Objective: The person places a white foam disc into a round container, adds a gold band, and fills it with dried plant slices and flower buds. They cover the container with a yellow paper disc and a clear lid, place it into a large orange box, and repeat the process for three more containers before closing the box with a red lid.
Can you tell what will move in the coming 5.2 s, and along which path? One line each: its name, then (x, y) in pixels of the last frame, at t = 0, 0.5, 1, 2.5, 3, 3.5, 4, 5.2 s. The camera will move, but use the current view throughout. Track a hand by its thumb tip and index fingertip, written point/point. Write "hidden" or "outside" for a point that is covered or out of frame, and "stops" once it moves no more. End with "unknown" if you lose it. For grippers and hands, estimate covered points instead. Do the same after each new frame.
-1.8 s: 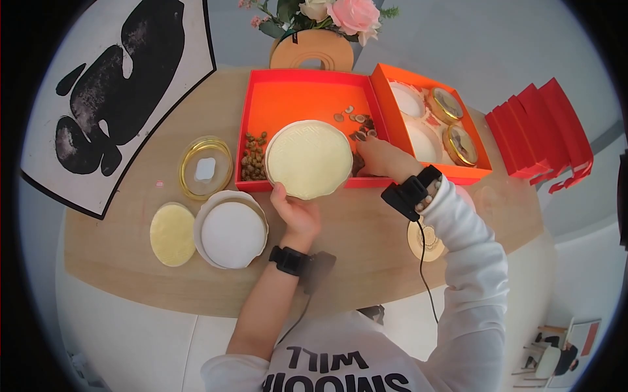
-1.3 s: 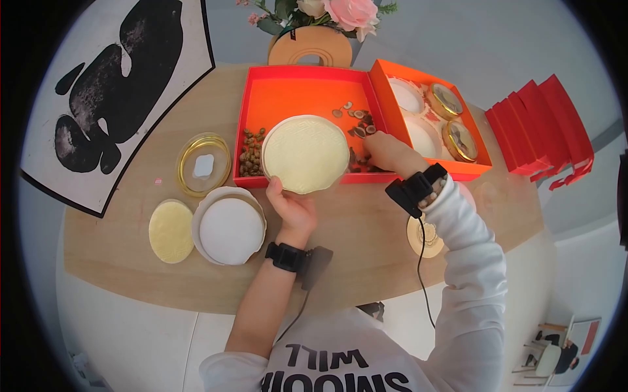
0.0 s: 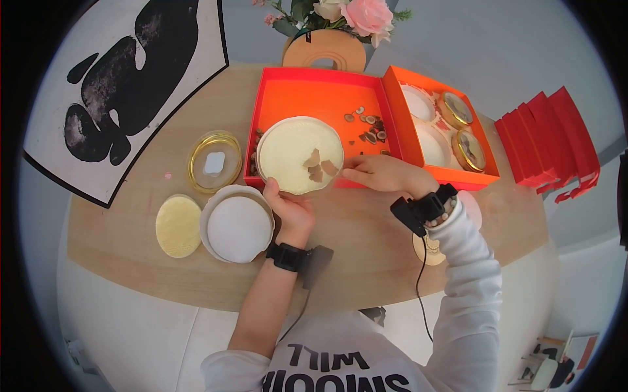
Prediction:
round container with gold liner: (300, 156) (298, 155) (292, 153) (296, 153) (296, 153) (296, 154) (295, 154) (330, 158)
pinch of dried brown slices: (319, 167) (316, 166) (309, 161) (305, 164) (304, 164) (304, 164) (304, 164) (336, 175)
pinch of dried brown slices: hidden hidden hidden hidden hidden (374, 157) (379, 151) (336, 149)
right hand: (347, 172)/(347, 169) (338, 178)/(338, 178) (337, 159)/(329, 172) (369, 150)/(370, 153) (363, 150)/(368, 154) (374, 158)/(376, 160) (380, 151)/(383, 147) (353, 138)/(359, 129)

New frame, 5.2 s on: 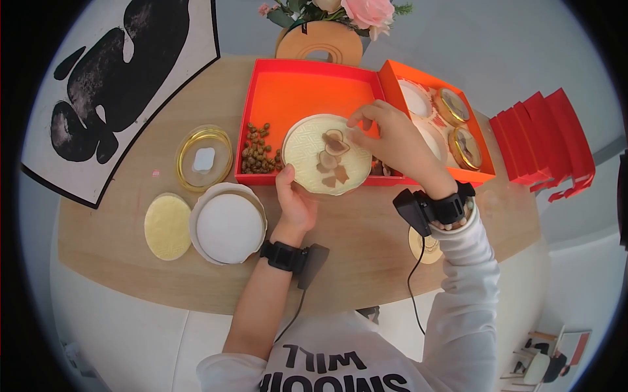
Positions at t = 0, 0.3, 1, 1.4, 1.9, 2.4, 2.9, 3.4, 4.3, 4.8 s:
round container with gold liner: (327, 155) (329, 156) (312, 150) stops
pinch of dried brown slices: (333, 173) (335, 175) (318, 169) (318, 169) (320, 169) (321, 170) (320, 170) (322, 171) hidden hidden
pinch of dried brown slices: (334, 146) (334, 148) (316, 141) (317, 142) (319, 142) (318, 144) (317, 144) (318, 144) hidden hidden
pinch of dried brown slices: hidden hidden hidden (381, 151) (380, 133) (338, 141) (338, 142) (339, 141) hidden hidden
pinch of dried brown slices: hidden hidden hidden hidden hidden hidden hidden (383, 153) (343, 142) (336, 155)
left hand: (285, 162)/(308, 144) (286, 165)/(306, 145) (269, 166)/(287, 143) unknown
right hand: (353, 134)/(358, 125) (355, 143)/(363, 130) (379, 161)/(376, 159) (382, 152)/(383, 146) (380, 130)/(383, 132) (355, 122)/(352, 120) (374, 173)/(379, 162) (386, 151)/(388, 148) (345, 139)/(339, 127) (351, 141)/(344, 134)

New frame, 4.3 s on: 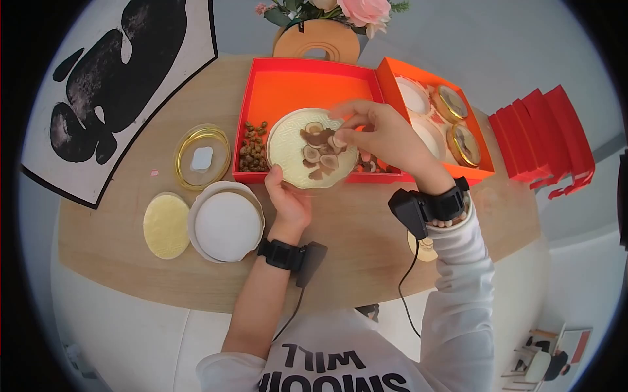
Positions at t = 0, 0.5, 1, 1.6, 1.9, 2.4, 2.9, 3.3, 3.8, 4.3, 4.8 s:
pinch of dried brown slices: (339, 139) (332, 153) (332, 157) (332, 161) (332, 161) (335, 163) hidden hidden hidden hidden hidden
pinch of dried brown slices: hidden hidden hidden hidden (371, 154) (348, 123) (330, 128) (330, 127) (328, 127) hidden hidden
right hand: (341, 136)/(335, 124) (347, 138)/(340, 131) (362, 143)/(359, 138) (371, 172)/(369, 162) (376, 165)/(375, 159) (356, 126)/(355, 122) (361, 121)/(360, 115) (347, 163)/(339, 157) (364, 162)/(357, 160) (363, 165)/(354, 167) (332, 170)/(325, 158)

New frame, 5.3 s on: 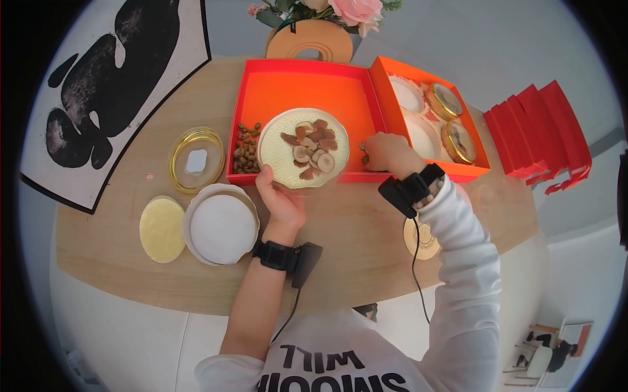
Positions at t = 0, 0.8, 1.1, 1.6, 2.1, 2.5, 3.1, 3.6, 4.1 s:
pinch of dried brown slices: (365, 152) (370, 148) (362, 116) (337, 137) (336, 138) hidden hidden hidden hidden
pinch of dried brown slices: hidden hidden hidden hidden hidden hidden (367, 154) (357, 113) (338, 144)
right hand: (372, 161)/(374, 156) (376, 145)/(376, 144) (365, 110)/(362, 109) (338, 130)/(334, 128) (365, 132)/(368, 128) (361, 159)/(370, 156) (362, 158)/(373, 159) (355, 113)/(357, 115) (340, 143)/(340, 148)

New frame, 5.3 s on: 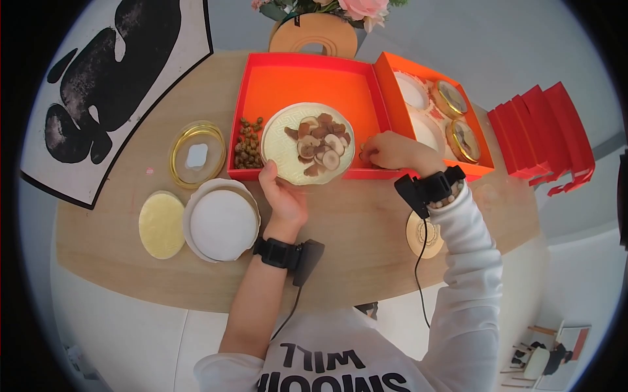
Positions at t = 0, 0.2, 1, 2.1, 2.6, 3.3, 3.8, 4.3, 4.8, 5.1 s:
pinch of dried brown slices: (367, 154) (372, 153) (378, 146) (304, 122) (303, 123) (303, 123) (303, 122) hidden hidden hidden
pinch of dried brown slices: hidden hidden hidden hidden hidden (369, 159) (379, 146) (302, 138) (280, 141) (280, 141)
right hand: (373, 158)/(368, 157) (373, 155)/(381, 156) (381, 147)/(387, 148) (320, 95)/(321, 94) (358, 157)/(359, 144) (362, 160)/(373, 157) (380, 144)/(387, 141) (307, 128)/(313, 126) (361, 113)/(363, 110) (359, 156)/(355, 150)

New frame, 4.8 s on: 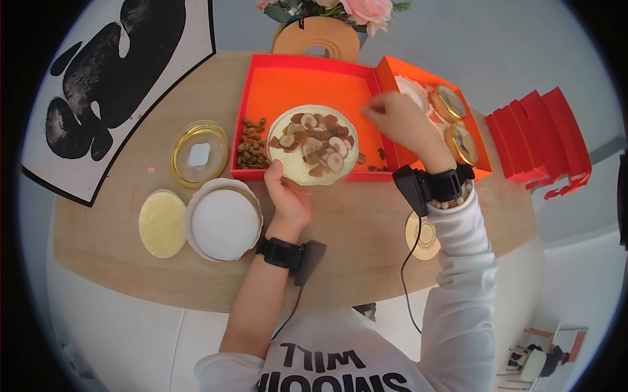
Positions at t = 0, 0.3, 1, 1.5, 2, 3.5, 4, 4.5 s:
pinch of dried brown slices: hidden hidden hidden hidden hidden (379, 151) (308, 147) (290, 155)
right hand: (364, 115)/(365, 113) (361, 158)/(356, 152) (374, 159)/(371, 158) (376, 166)/(370, 166) (376, 155)/(375, 156) (382, 149)/(388, 149) (317, 142)/(323, 138) (354, 113)/(353, 110)

